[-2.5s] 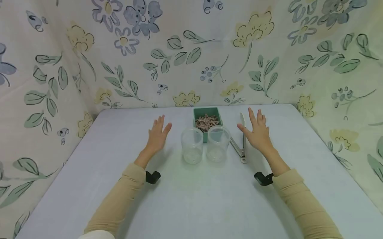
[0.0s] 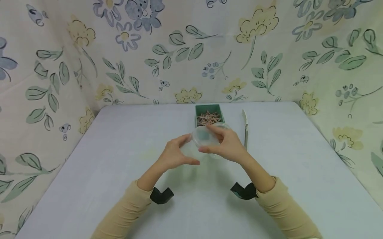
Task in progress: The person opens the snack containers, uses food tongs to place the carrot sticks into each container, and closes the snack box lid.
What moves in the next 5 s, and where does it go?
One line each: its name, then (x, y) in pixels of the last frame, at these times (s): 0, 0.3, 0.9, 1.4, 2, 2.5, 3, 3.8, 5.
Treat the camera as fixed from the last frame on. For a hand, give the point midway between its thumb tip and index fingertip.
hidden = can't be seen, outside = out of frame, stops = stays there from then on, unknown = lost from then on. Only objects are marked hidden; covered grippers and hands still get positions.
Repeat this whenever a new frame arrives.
clear plastic jar: (194, 150) (195, 158) (194, 170) (189, 157) (189, 144) (192, 144) (182, 139) (180, 139) (175, 139)
clear round lid: (204, 137) (204, 144) (204, 154) (214, 149) (192, 184) stops
white-tipped metal tongs: (245, 133) (245, 133) (245, 133) (245, 133) (245, 133) (245, 133) (245, 133) (243, 127) (230, 109)
left hand: (196, 148) (196, 157) (195, 168) (191, 154) (188, 141) (191, 141) (181, 137) (177, 136) (172, 136)
right hand: (203, 137) (202, 146) (202, 153) (208, 149) (189, 185) (188, 182) (247, 122) (244, 131) (228, 114)

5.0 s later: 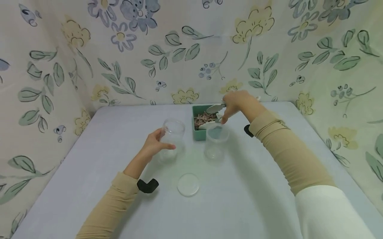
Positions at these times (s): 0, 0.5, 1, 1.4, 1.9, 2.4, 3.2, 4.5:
clear plastic jar: (172, 140) (173, 141) (174, 140) (172, 141) (170, 140) (170, 140) (174, 136) (187, 121)
white-tipped metal tongs: (225, 110) (224, 109) (222, 110) (220, 113) (222, 111) (221, 115) (220, 118) (220, 97)
bunch of brownish snack sticks: hidden hidden hidden hidden hidden hidden (200, 120) (199, 93)
left hand: (169, 137) (170, 138) (171, 137) (170, 138) (168, 138) (167, 138) (171, 133) (186, 115)
right hand: (224, 115) (222, 112) (217, 115) (220, 115) (223, 117) (223, 121) (224, 122) (227, 105)

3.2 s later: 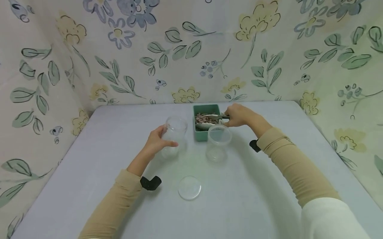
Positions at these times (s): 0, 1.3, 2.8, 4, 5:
clear plastic jar: (174, 137) (188, 121) (179, 126) (181, 126) (185, 126)
white-tipped metal tongs: (223, 120) (223, 98) (238, 106) (224, 117) (221, 108)
bunch of brownish snack sticks: (202, 120) (201, 92) (183, 131) (179, 131) hidden
bunch of brownish snack sticks: hidden hidden hidden (201, 118) (188, 107)
left hand: (172, 134) (186, 116) (176, 124) (180, 123) (186, 117)
right hand: (226, 123) (230, 106) (239, 111) (229, 122) (232, 114)

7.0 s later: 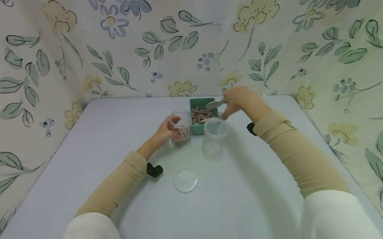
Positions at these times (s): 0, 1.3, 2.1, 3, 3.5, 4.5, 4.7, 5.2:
clear plastic jar: (181, 129) (179, 119) (181, 124) (177, 131) stops
white-tipped metal tongs: (228, 106) (226, 100) (216, 106) (222, 105) (223, 106) (241, 110) (244, 113) (245, 125)
left hand: (179, 128) (177, 116) (179, 121) (176, 130) (176, 130) (168, 121) (167, 122) (170, 124)
right hand: (227, 112) (233, 108) (222, 112) (226, 111) (227, 112) (240, 112) (245, 116) (245, 128)

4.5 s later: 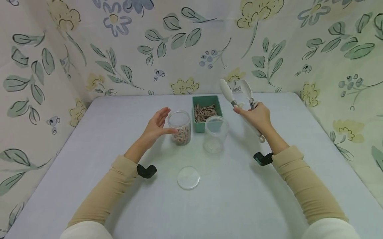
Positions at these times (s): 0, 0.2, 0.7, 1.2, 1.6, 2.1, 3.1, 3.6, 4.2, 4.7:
clear plastic jar: (215, 134) (215, 134) (215, 134) (215, 134) (215, 134) (215, 134) (204, 173) (199, 143) (203, 142) (201, 148)
clear round lid: (217, 125) (217, 125) (217, 125) (217, 125) (217, 125) (217, 125) (220, 152) (233, 153) (225, 171) (225, 171)
white-tipped metal tongs: (245, 107) (248, 110) (248, 123) (246, 129) (244, 133) (244, 134) (244, 134) (244, 134) (242, 134) (240, 96)
left hand: (171, 119) (170, 120) (173, 122) (170, 115) (191, 127) (202, 139) (210, 164) (203, 138) (205, 136) (203, 142)
right hand: (244, 109) (248, 114) (248, 126) (247, 130) (244, 135) (233, 118) (216, 150) (229, 153) (243, 129) (243, 97)

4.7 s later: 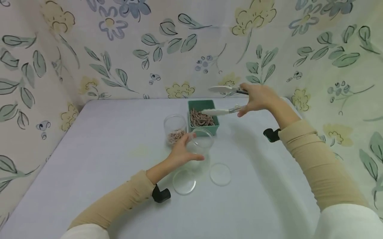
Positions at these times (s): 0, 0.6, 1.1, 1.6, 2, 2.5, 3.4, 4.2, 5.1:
clear plastic jar: (197, 151) (199, 151) (199, 150) (199, 150) (199, 147) (200, 146) (202, 141) stops
white-tipped metal tongs: (236, 100) (220, 103) (221, 108) (219, 107) (218, 112) (218, 110) (228, 105) (232, 125) (232, 104)
bunch of brownish snack sticks: hidden hidden hidden hidden (196, 115) (197, 111) (199, 97) (201, 126) (202, 147)
left hand: (199, 145) (200, 146) (199, 146) (199, 145) (199, 143) (200, 139) (201, 135) (204, 138) (204, 141)
right hand: (238, 101) (219, 107) (221, 112) (220, 112) (219, 116) (222, 114) (233, 113) (242, 128) (236, 106)

